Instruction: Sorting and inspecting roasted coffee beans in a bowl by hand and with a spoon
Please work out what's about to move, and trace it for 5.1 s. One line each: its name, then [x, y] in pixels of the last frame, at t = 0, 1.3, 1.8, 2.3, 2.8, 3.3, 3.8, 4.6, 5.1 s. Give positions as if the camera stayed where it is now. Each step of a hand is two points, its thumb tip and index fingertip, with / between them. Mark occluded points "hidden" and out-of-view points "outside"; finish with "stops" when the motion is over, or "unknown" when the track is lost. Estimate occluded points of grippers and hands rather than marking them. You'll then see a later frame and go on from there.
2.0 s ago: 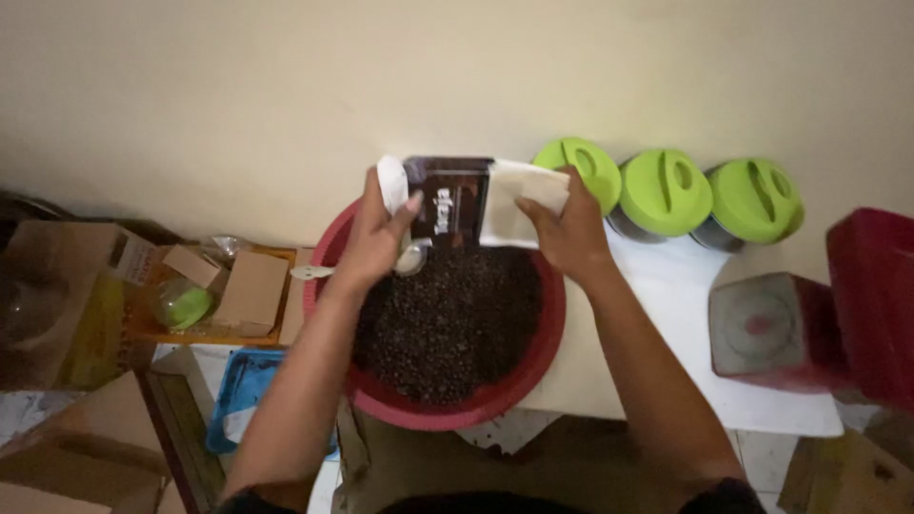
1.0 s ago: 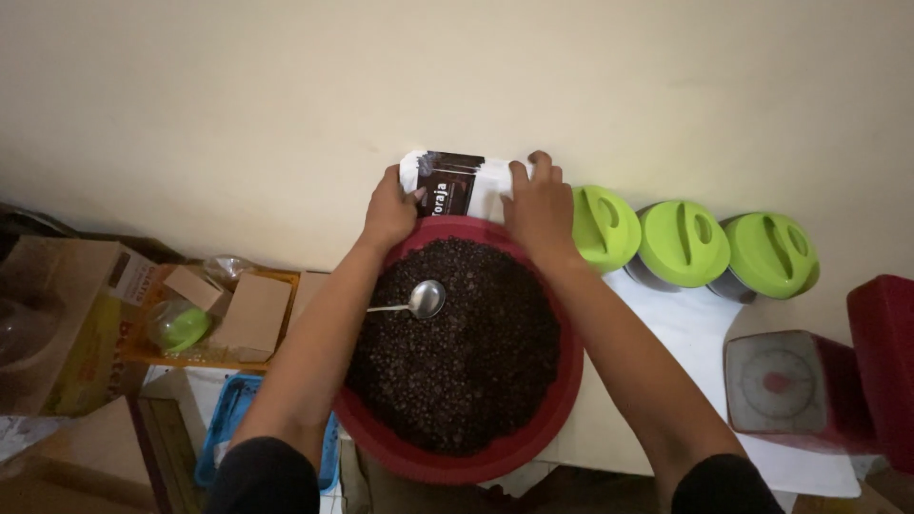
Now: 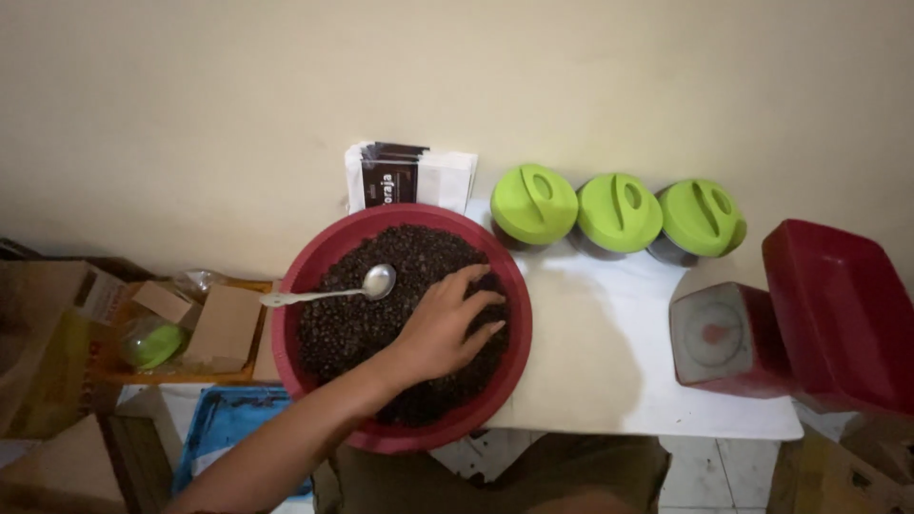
metal spoon: [336, 293] [336, 293] [336, 293] [336, 293] [336, 293] [336, 293] [336, 293] [333, 304] [482, 265]
right hand: [444, 350]/[447, 350] [460, 343]/[452, 345] [463, 304]/[456, 302] [455, 326]/[452, 323] [462, 316]/[458, 292] [422, 353]/[410, 323] [385, 316]/[382, 306] [341, 312]/[334, 296] [467, 276]/[475, 265]

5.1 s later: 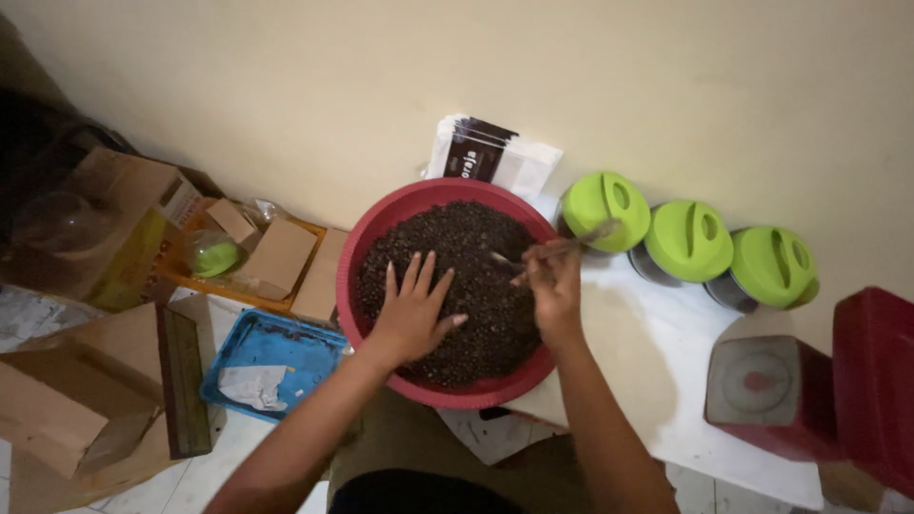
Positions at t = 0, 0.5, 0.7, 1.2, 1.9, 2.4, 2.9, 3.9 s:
metal spoon: [550, 250] [545, 285] [550, 286] [543, 283] [537, 287] [540, 281] [527, 276] [504, 304]
left hand: [466, 317]/[451, 272] [484, 280]/[471, 240] [486, 279]/[472, 239] [487, 302]/[472, 255] [470, 314]/[450, 274] [464, 315]/[448, 275] [459, 314]/[443, 276] [435, 311]/[451, 275]
right hand: [532, 258]/[541, 249] [568, 283]/[548, 279] [577, 287]/[551, 285] [560, 278]/[555, 276] [572, 284]/[545, 285] [559, 293]/[556, 284] [546, 297]/[539, 288] [522, 307]/[517, 303]

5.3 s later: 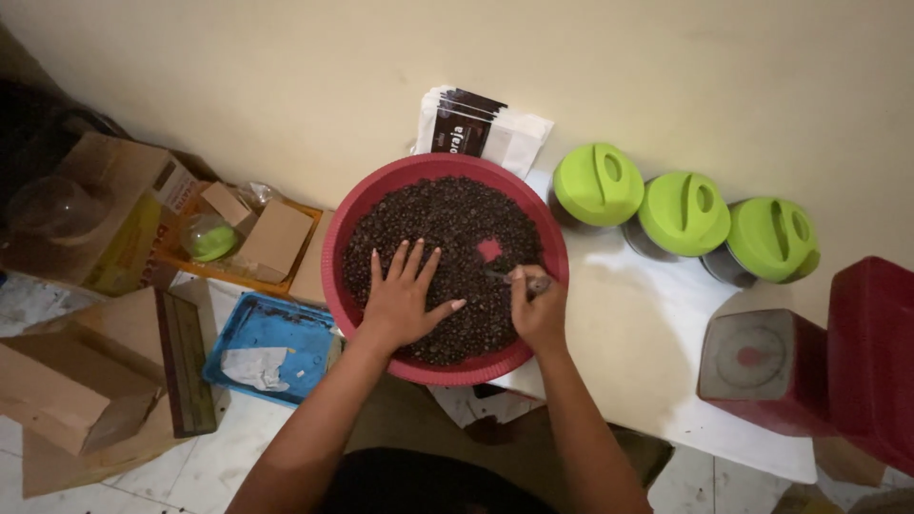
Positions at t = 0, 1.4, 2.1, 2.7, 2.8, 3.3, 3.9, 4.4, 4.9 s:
metal spoon: [507, 277] [531, 247] [479, 249] [473, 217] [481, 209] [503, 233] [491, 285] [513, 268] [518, 271]
left hand: [461, 304]/[438, 252] [460, 302]/[438, 250] [412, 282]/[423, 253] [430, 280]/[434, 257] [437, 279]/[434, 258] [450, 290]/[436, 256] [447, 289]/[434, 256] [451, 295]/[437, 259] [452, 298]/[436, 259]
right hand: [519, 269]/[510, 279] [552, 264]/[538, 255] [496, 258]/[485, 254] [486, 216]/[476, 211] [492, 213]/[482, 206] [518, 240]/[505, 233] [510, 289]/[502, 285] [524, 279]/[516, 273] [526, 286]/[519, 281]

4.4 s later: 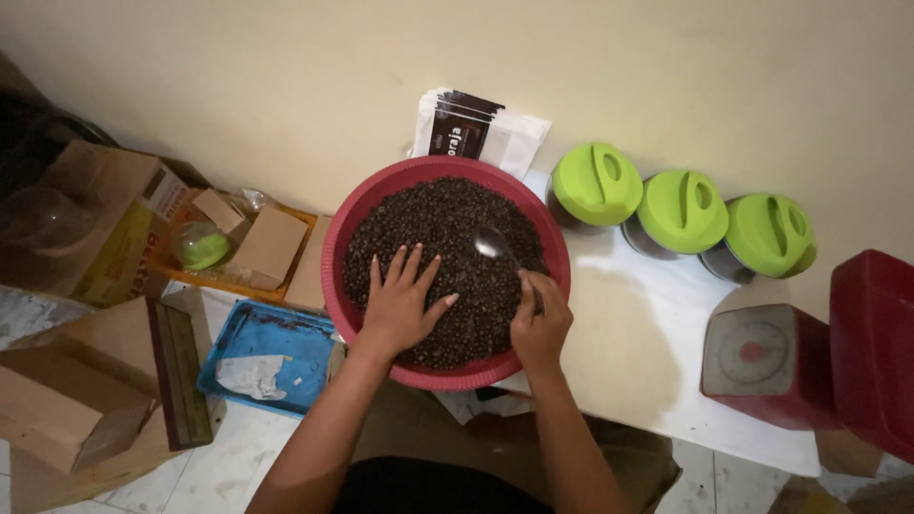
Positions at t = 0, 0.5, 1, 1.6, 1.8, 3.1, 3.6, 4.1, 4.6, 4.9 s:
right hand: [528, 279]/[519, 272] [531, 285]/[523, 280] [529, 291]/[522, 294] [538, 279]/[530, 276] [530, 268]/[524, 266] [541, 274]/[527, 280] stops

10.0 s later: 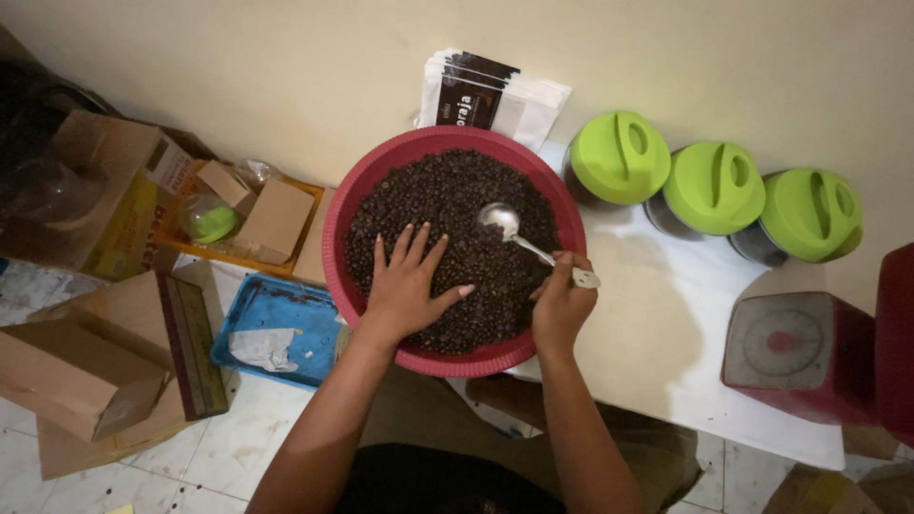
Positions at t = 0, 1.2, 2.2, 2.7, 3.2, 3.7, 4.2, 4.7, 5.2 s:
metal spoon: [534, 250] [529, 254] [792, 348] outside outside [589, 275] [504, 265] [513, 266] [516, 258]
left hand: [472, 290]/[446, 240] [472, 291]/[448, 238] [599, 328]/[587, 269] [572, 327]/[562, 266] [543, 321]/[535, 258] [469, 303]/[437, 255] [481, 316]/[445, 256] stops
right hand: [567, 258]/[550, 258] [565, 259]/[544, 263] [851, 380]/[835, 381] outside outside [607, 289]/[597, 280] [530, 262]/[518, 268] [533, 268]/[525, 270] [537, 265]/[530, 272]

